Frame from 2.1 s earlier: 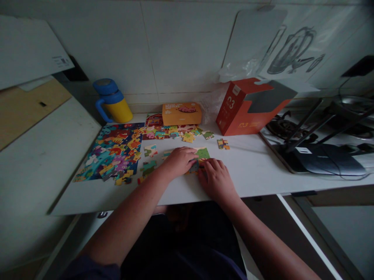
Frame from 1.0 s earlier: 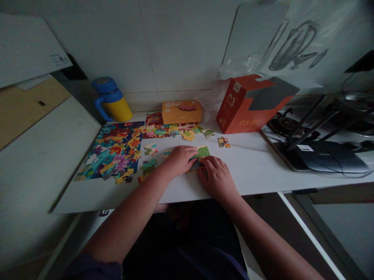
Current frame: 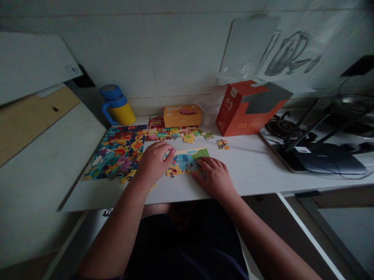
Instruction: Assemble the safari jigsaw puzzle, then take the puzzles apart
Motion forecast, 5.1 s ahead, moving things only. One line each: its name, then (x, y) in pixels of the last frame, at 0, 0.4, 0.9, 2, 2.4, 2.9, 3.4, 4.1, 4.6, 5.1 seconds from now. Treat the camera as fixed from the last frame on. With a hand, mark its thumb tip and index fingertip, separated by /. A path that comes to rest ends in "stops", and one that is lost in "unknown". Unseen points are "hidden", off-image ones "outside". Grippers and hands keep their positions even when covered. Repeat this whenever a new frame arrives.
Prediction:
yellow puzzle piece with red corner: (147, 181) (147, 181) (147, 181) (166, 185) (188, 178) (183, 180) (180, 177) (181, 181) (181, 183) (185, 184)
left hand: (174, 150)/(175, 153) (144, 182)/(146, 183) (143, 183)/(141, 178) (166, 194)/(159, 180) (190, 188)/(182, 174) (181, 188)/(176, 177) (177, 185)/(175, 173) (183, 194)/(170, 189) (176, 191)/(174, 188) (179, 193)/(183, 191)
right hand: (195, 173)/(198, 162) (199, 171)/(200, 161) (203, 168)/(204, 159) stops

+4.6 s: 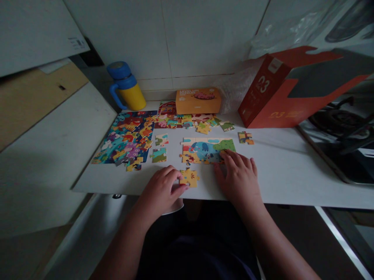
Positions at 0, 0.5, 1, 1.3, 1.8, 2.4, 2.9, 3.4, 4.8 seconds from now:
yellow puzzle piece with red corner: (189, 178) (194, 182) (203, 174) (203, 173) (204, 174) (204, 170) (202, 170) (203, 169) hidden
left hand: (184, 186)/(181, 182) (186, 189)/(191, 187) (197, 184)/(198, 182) (196, 182)/(196, 174) (196, 183)/(195, 175) (197, 180)/(195, 172) (195, 178)/(194, 171) (197, 179)/(196, 171) (196, 185)/(198, 184)
right hand: (218, 165)/(221, 153) (218, 165)/(220, 154) (214, 169)/(215, 160) (205, 185)/(211, 168) (205, 185)/(211, 169) (204, 179)/(211, 165) (203, 180)/(205, 161) (204, 177)/(203, 163) (210, 183)/(193, 172)

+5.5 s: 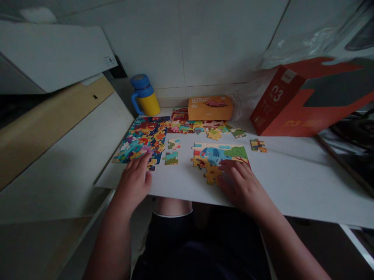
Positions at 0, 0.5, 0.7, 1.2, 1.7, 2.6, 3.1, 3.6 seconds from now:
zookeeper puzzle piece: (151, 165) (150, 167) (149, 169) (198, 172) (202, 172) stops
left hand: (149, 170)/(154, 154) (151, 170)/(150, 154) (153, 168)/(151, 166) (196, 171)/(196, 165) (198, 169)/(201, 165) (208, 185)/(209, 176) (205, 178)/(207, 172) (204, 179)/(206, 174)
right hand: (222, 180)/(219, 170) (222, 178)/(218, 169) (221, 178)/(218, 169) (222, 178)/(218, 170) (222, 177)/(216, 171) (215, 183)/(215, 174) stops

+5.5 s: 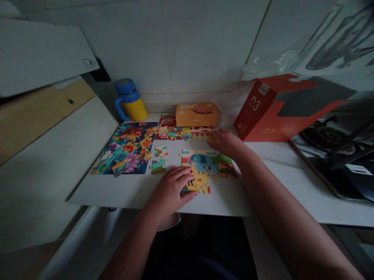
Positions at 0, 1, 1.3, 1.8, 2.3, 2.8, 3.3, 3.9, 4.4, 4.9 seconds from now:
yellow puzzle piece with green bush: (212, 139) (208, 144) (207, 164) (185, 178) (169, 179) (172, 180) (172, 182) (191, 195) (201, 198) (201, 197)
left hand: (195, 193)/(196, 180) (193, 186)/(193, 175) (193, 186)/(191, 174) (181, 178)/(181, 168) (164, 177)/(162, 171) (168, 177)/(167, 172) (165, 176)/(165, 172) (185, 181)/(183, 180) (195, 189)/(195, 189) (198, 193)/(197, 190)
right hand: (211, 143)/(209, 133) (211, 149)/(208, 137) (212, 172)/(206, 158) (191, 188)/(185, 173) (195, 188)/(193, 175) (195, 188)/(194, 175) (195, 188)/(194, 175) (200, 208)/(197, 188) (208, 210)/(203, 197) (210, 210)/(205, 199)

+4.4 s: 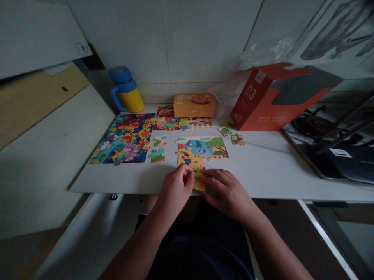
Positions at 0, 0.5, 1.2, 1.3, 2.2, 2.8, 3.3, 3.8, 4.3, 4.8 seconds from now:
teal and green pond puzzle piece: (158, 156) (158, 156) (158, 156) (158, 156) (158, 156) (159, 164) (172, 185) (183, 182) (184, 180) (181, 180)
left hand: (193, 174)/(193, 174) (196, 177)/(195, 176) (183, 177)/(182, 179) (175, 175)/(172, 179) (160, 167)/(157, 155) (165, 172)/(161, 161) (172, 194)/(175, 179) (181, 194)/(184, 177) (185, 190)/(187, 177) (181, 192)/(182, 177)

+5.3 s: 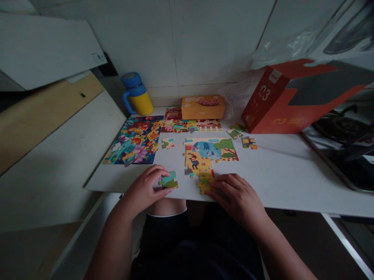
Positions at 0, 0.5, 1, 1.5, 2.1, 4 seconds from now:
teal and green pond puzzle piece: (169, 180) (167, 174) (167, 174) (166, 168) stops
left hand: (170, 188)/(170, 178) (168, 182)/(166, 168) (168, 182)/(167, 169) (164, 174)/(165, 167) (162, 171)/(164, 169) (159, 169)/(159, 172)
right hand: (213, 193)/(212, 186) (213, 193)/(212, 186) (213, 192)/(212, 186) (213, 193)/(211, 186) (213, 193)/(211, 186) (228, 130)/(236, 123)

